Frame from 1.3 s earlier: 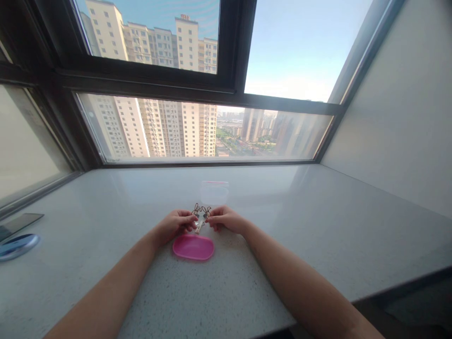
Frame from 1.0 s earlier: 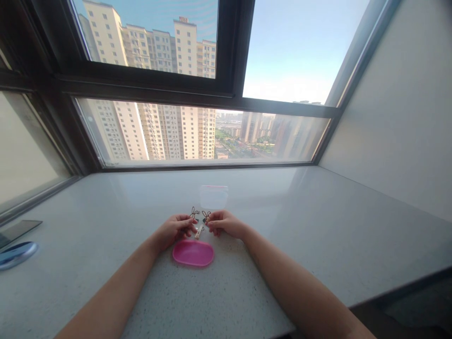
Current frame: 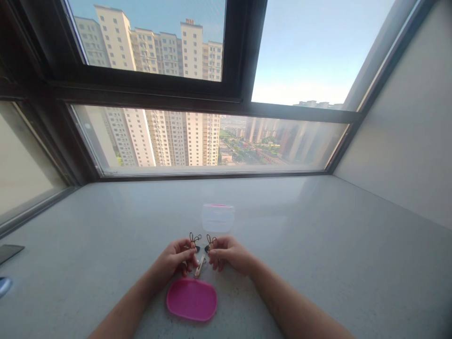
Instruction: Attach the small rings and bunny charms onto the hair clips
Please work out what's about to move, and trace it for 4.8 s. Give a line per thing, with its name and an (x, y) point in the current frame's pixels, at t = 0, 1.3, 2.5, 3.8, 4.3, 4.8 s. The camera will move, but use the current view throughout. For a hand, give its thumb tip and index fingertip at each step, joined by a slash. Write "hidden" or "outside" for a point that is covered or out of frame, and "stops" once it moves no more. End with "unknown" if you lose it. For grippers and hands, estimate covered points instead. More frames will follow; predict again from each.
brown bunny-shaped hair clip: (210, 243) (212, 248) (211, 245) (215, 256) (216, 251) (213, 243)
right hand: (211, 255)/(212, 256) (211, 258)/(208, 255) (210, 258)/(209, 256) (211, 265)/(208, 259) (211, 260)/(204, 254) (210, 256)/(210, 260)

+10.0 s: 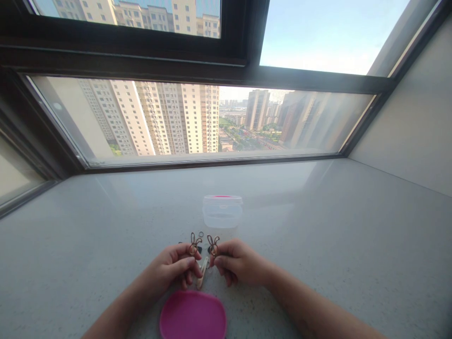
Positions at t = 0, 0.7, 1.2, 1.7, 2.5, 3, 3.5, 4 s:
brown bunny-shaped hair clip: (194, 245) (196, 249) (196, 249) (195, 246) (193, 246) (191, 245) (190, 244) (188, 238)
left hand: (198, 260)/(200, 261) (199, 265)/(201, 264) (198, 265)/(202, 264) (198, 263)/(200, 262) (195, 262)/(197, 261) (196, 260)/(197, 259) (197, 258)/(198, 258) (192, 249)/(191, 257)
right hand: (214, 262)/(211, 268) (216, 263)/(214, 267) (215, 263)/(212, 268) (215, 263)/(212, 267) (215, 262)/(216, 268) (215, 261)/(217, 268) (215, 259)/(217, 265) (219, 250)/(225, 263)

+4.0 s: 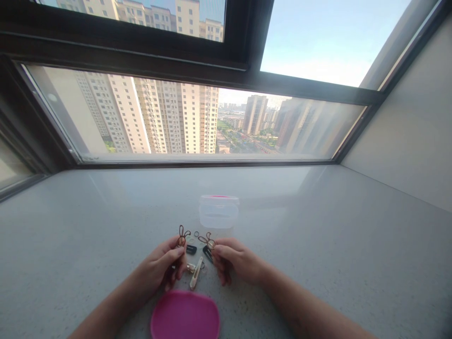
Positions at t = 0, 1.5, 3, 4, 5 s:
brown bunny-shaped hair clip: (183, 236) (191, 246) (183, 238) (184, 237) (191, 242)
brown bunny-shaped hair clip: (208, 241) (199, 265) (209, 240) stops
left hand: (187, 247)/(185, 256) (193, 256)/(189, 265) (188, 247)/(189, 259) (188, 248)/(188, 259) (194, 260)/(194, 268)
right hand: (214, 249)/(220, 262) (204, 281)/(210, 291) (210, 252)/(213, 266) (211, 256)/(219, 269) (210, 252)/(209, 265)

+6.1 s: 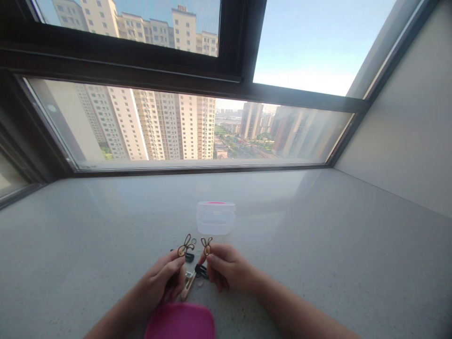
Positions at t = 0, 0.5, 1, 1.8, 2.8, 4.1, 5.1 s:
brown bunny-shaped hair clip: (185, 246) (195, 257) (195, 264) (180, 241) stops
left hand: (185, 256)/(184, 278) (194, 269)/(195, 284) (197, 278)/(193, 294) (186, 251)/(183, 270) stops
right hand: (207, 256)/(201, 264) (206, 258)/(201, 267) (206, 258)/(204, 268) (209, 252)/(211, 265) stops

